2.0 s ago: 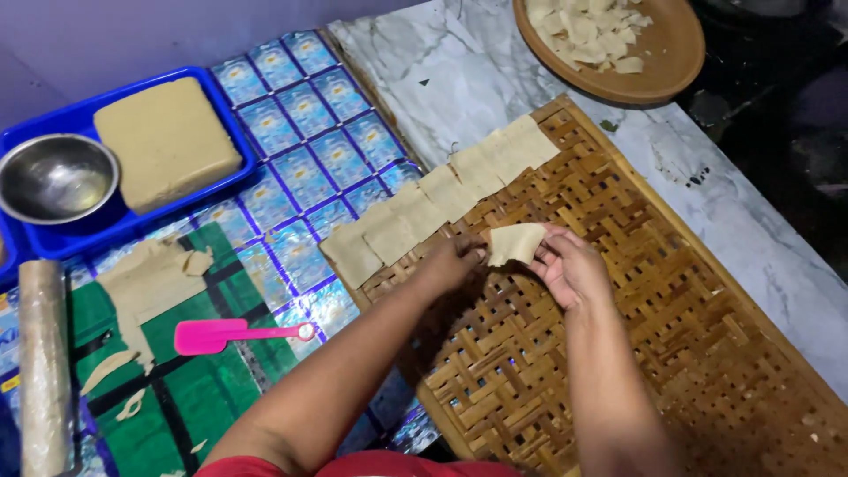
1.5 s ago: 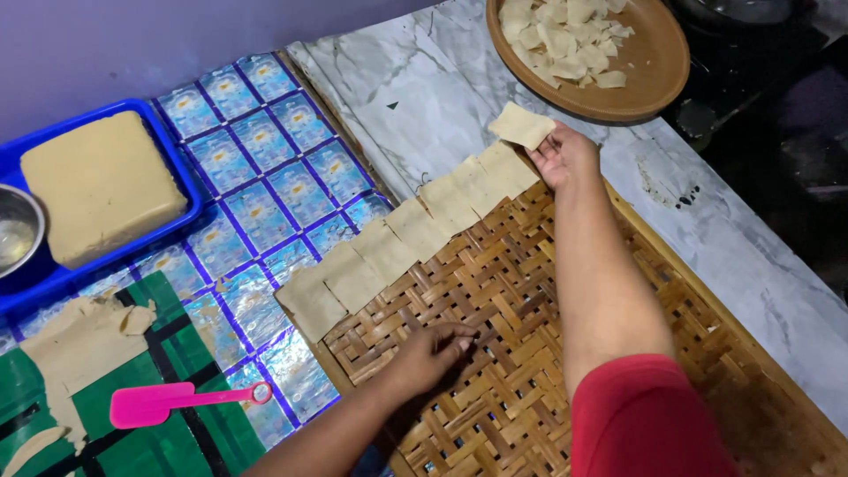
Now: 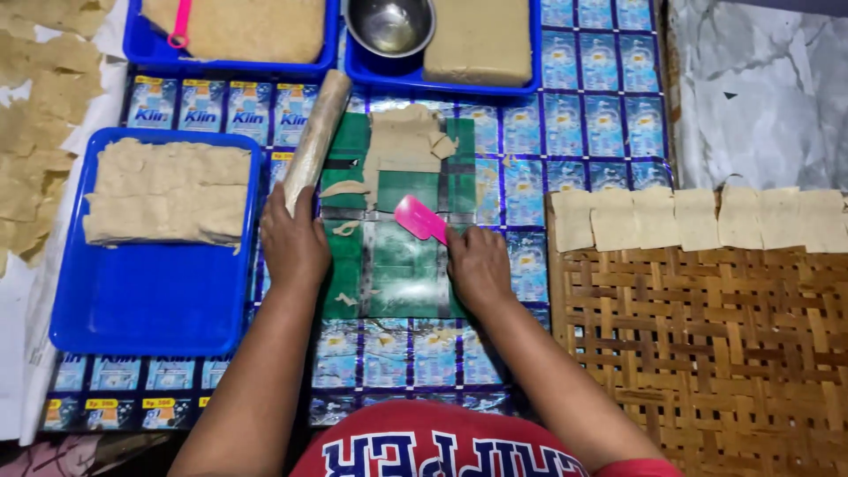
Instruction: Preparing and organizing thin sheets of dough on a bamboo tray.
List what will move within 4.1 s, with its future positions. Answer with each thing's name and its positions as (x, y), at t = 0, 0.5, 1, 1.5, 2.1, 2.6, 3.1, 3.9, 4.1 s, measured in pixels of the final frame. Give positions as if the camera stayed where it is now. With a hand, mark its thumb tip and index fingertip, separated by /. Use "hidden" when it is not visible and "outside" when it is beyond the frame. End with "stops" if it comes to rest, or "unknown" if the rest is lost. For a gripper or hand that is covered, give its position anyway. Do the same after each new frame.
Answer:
pink plastic spatula: (440, 232) (463, 208) (471, 169) (470, 135) stops
plastic-wrapped rolling pin: (311, 148) (311, 153) (312, 153) (389, 184) (416, 124) (416, 142) (412, 153) (405, 179) (409, 176)
ragged piece of flattened dough: (404, 140) (404, 140) (404, 140) (404, 140) (407, 157) (411, 133) (408, 132) (403, 143) (406, 143)
left hand: (319, 221)/(311, 192) (320, 218)/(322, 204) (314, 212)/(283, 177) (341, 208)/(344, 167) (379, 94)/(368, 102) (374, 115)/(367, 120) (372, 125)/(363, 130) (364, 161)/(355, 130) (365, 152)/(356, 123)
right hand: (452, 255)/(447, 233) (471, 216)/(466, 210) (482, 197)/(485, 178) (445, 195)/(429, 148) (452, 105)/(464, 117) (455, 125)/(464, 137) (452, 138)/(465, 146) (446, 166)/(453, 132) (448, 155)/(454, 122)

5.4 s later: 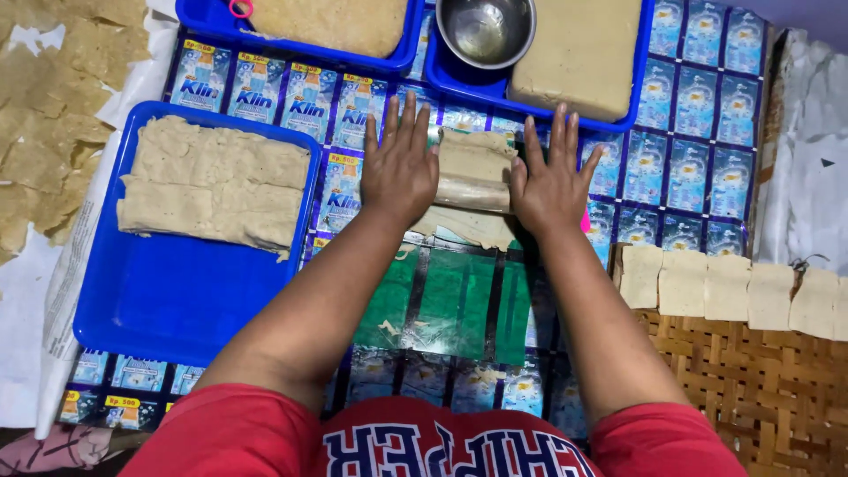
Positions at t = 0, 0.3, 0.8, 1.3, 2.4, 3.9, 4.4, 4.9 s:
pink plastic spatula: (586, 223) (586, 223) (586, 223) (586, 223) (586, 223) (586, 223) (574, 231) (569, 243)
plastic-wrapped rolling pin: (473, 195) (457, 210) (567, 201) (574, 207) (455, 221) (451, 238) (420, 196) (355, 172)
ragged piece of flattened dough: (473, 172) (469, 176) (470, 191) (474, 192) (464, 182) (465, 185) (465, 194) (465, 194)
left hand: (435, 148)/(422, 108) (405, 169)/(406, 138) (400, 228)/(395, 209) (451, 228)/(456, 217) (417, 174)/(409, 135) (415, 231)/(404, 192) (390, 257)/(362, 229) (367, 246)/(346, 216)
right hand: (514, 160)/(530, 121) (494, 237)/(506, 194) (549, 270)/(584, 258) (556, 274)/(589, 264) (492, 202)/(515, 171) (488, 242)/(517, 204) (571, 230)/(583, 201) (559, 230)/(560, 222)

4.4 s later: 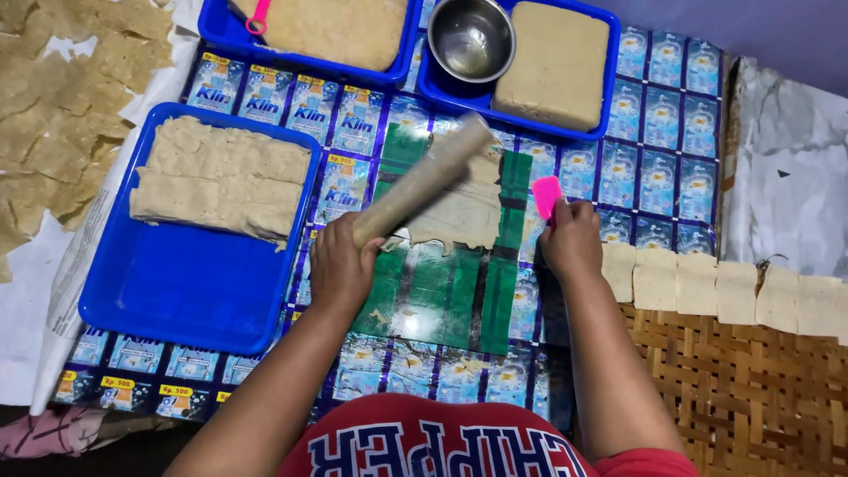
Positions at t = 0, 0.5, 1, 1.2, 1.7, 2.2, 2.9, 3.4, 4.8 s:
pink plastic spatula: (551, 215) (552, 219) (542, 211) (527, 206) (467, 193) (483, 299) (485, 249) (558, 251) (447, 243)
plastic-wrapped rolling pin: (415, 186) (357, 161) (355, 162) (353, 161) (352, 161) (353, 160) (354, 160) (355, 161) (355, 167)
left hand: (385, 241)/(360, 214) (364, 230)/(347, 200) stops
right hand: (548, 227)/(559, 201) (538, 222)/(539, 216) (522, 210)/(529, 211) (506, 206)/(515, 208) (457, 192)/(458, 195) (482, 282)/(494, 284) (488, 226)/(500, 230) (538, 248)/(534, 239) (440, 239)/(450, 235)

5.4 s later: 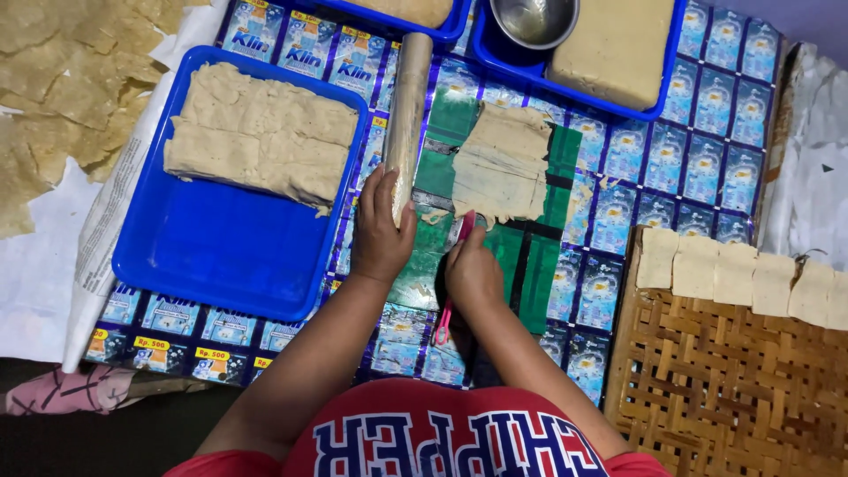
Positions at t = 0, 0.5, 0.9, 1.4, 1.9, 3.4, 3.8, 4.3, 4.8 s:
pink plastic spatula: (454, 272) (459, 247) (468, 224) (570, 242) (585, 194) (530, 225) (541, 247) (558, 221) (516, 248)
right hand: (460, 246)/(471, 241) (467, 222)/(477, 220) (476, 197)/(487, 195) (559, 245)/(558, 216) (574, 203)/(572, 189) (531, 240)/(521, 225) (544, 259)/(533, 248) (552, 227)/(553, 222) (514, 259)/(514, 244)

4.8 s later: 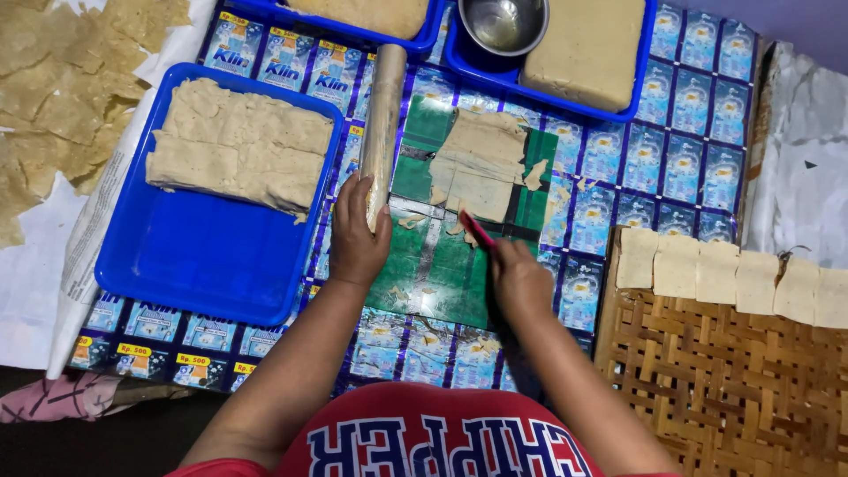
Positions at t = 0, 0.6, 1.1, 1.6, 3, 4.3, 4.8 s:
pink plastic spatula: (497, 252) (518, 262) (540, 251) (517, 243) (528, 226) stops
thin rectangular dough sheet: (480, 196) (480, 196) (480, 196) (498, 202) (508, 215) (658, 318) (654, 317)
left hand: (386, 209)/(373, 180) (389, 213)/(386, 184) (450, 217)/(458, 185) (489, 198)/(498, 193) (522, 208)/(529, 200) (677, 291)/(688, 278) (669, 288)/(673, 285)
right hand: (496, 263)/(495, 249) (517, 263)/(518, 260) (539, 256)/(531, 266) (513, 242)/(501, 258) (557, 238)/(532, 223) (700, 346)/(692, 330) (686, 349)/(678, 334)

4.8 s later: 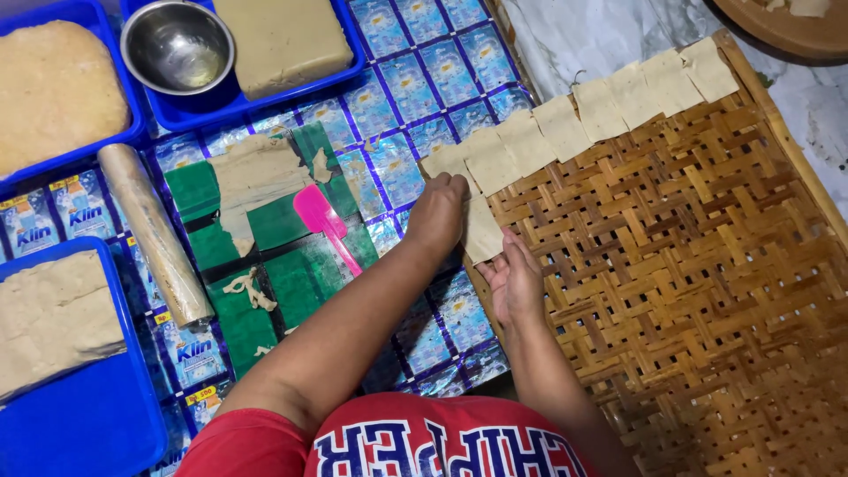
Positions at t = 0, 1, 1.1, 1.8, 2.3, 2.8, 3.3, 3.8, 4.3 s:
pink plastic spatula: (330, 231) (333, 238) (329, 233) (280, 282) (290, 217) (281, 211) (338, 202) (351, 156) (284, 151)
plastic-wrapped rolling pin: (155, 235) (155, 235) (149, 232) (148, 239) (135, 241) (130, 244) (118, 245) (103, 229) (103, 229)
thin rectangular dough sheet: (482, 229) (465, 241) stops
ragged piece of flattened dough: (258, 176) (258, 176) (258, 176) (258, 176) (241, 179) (251, 176) (243, 177) stops
left hand: (459, 203)/(459, 199) (234, 291)/(222, 270) (203, 310)/(189, 289) (185, 328)/(164, 299) (180, 328)/(161, 297) (180, 329)/(160, 295) (178, 328)/(158, 294) (195, 324)/(182, 286) (177, 190)/(169, 157)
right hand: (509, 243)/(507, 231) (336, 280)/(333, 251) (338, 275)/(329, 247) (281, 306)/(249, 298) (278, 255)/(260, 232) (271, 237)/(255, 216) (323, 234)/(320, 212) (335, 165)/(326, 157) (283, 142)/(267, 145)

